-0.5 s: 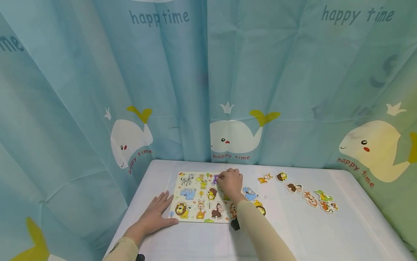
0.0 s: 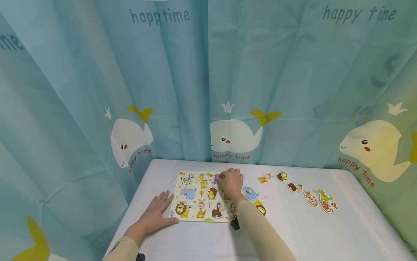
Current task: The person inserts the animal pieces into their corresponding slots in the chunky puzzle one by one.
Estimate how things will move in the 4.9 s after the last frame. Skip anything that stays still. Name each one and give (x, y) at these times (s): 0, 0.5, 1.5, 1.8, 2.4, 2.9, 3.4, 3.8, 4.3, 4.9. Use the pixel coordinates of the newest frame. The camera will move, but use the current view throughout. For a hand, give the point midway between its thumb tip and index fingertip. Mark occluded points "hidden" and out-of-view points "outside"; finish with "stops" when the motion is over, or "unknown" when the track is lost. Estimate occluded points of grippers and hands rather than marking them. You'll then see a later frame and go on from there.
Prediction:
right hand: (218, 179) (218, 179) (230, 170) (234, 172) (251, 179) (272, 187) (289, 190) (307, 192) (329, 195) (336, 198)

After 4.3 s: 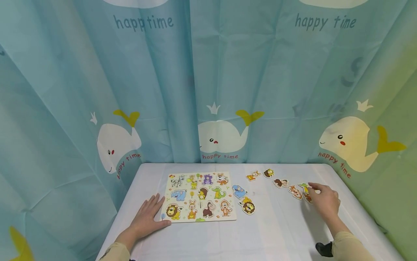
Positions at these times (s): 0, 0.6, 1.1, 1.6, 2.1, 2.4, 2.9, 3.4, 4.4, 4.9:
orange tiger puzzle piece: (309, 198) (309, 198) (309, 198) (310, 197) (310, 198) (310, 198) (310, 197) (311, 197) (304, 190) (286, 183)
right hand: (311, 187) (318, 190) (316, 195) (316, 199) (316, 199) (316, 199) (315, 199) (318, 200) (309, 191) (289, 185)

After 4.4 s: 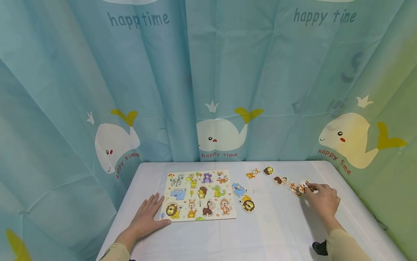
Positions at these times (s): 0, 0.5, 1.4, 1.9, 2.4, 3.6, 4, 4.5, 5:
orange tiger puzzle piece: (304, 188) (286, 182) (252, 176) (237, 177) (227, 177) (222, 177) stops
right hand: (309, 189) (289, 183) (253, 178) (238, 177) (228, 177) (221, 177) stops

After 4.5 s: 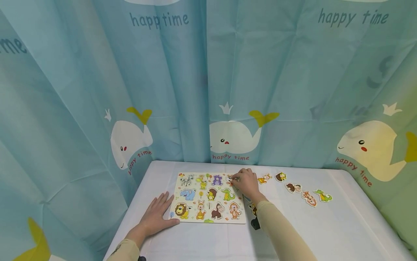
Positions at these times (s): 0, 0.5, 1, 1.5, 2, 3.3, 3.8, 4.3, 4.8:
right hand: (231, 181) (232, 181) (232, 182) (232, 182) (234, 180) (247, 179) (249, 187) (250, 193) (250, 195)

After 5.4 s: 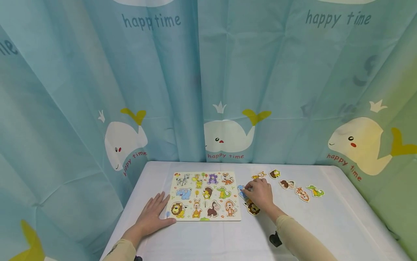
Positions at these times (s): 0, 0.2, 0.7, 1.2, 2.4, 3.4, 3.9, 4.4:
blue elephant puzzle piece: (243, 191) (243, 191) (245, 190) (245, 189) (235, 184) (212, 186) (200, 190) (189, 192)
right hand: (245, 192) (245, 192) (247, 190) (247, 190) (236, 185) (212, 188) (201, 190) (192, 192)

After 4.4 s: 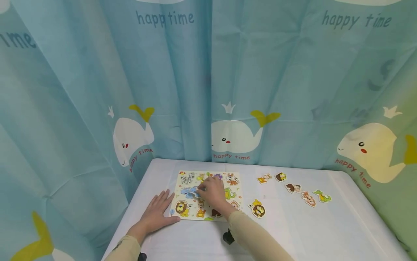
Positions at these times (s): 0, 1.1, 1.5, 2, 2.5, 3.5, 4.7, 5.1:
blue elephant puzzle piece: (194, 191) (187, 192) stops
right hand: (197, 191) (189, 192) (188, 192) (187, 192) (187, 192) (189, 190) (237, 179) (255, 184)

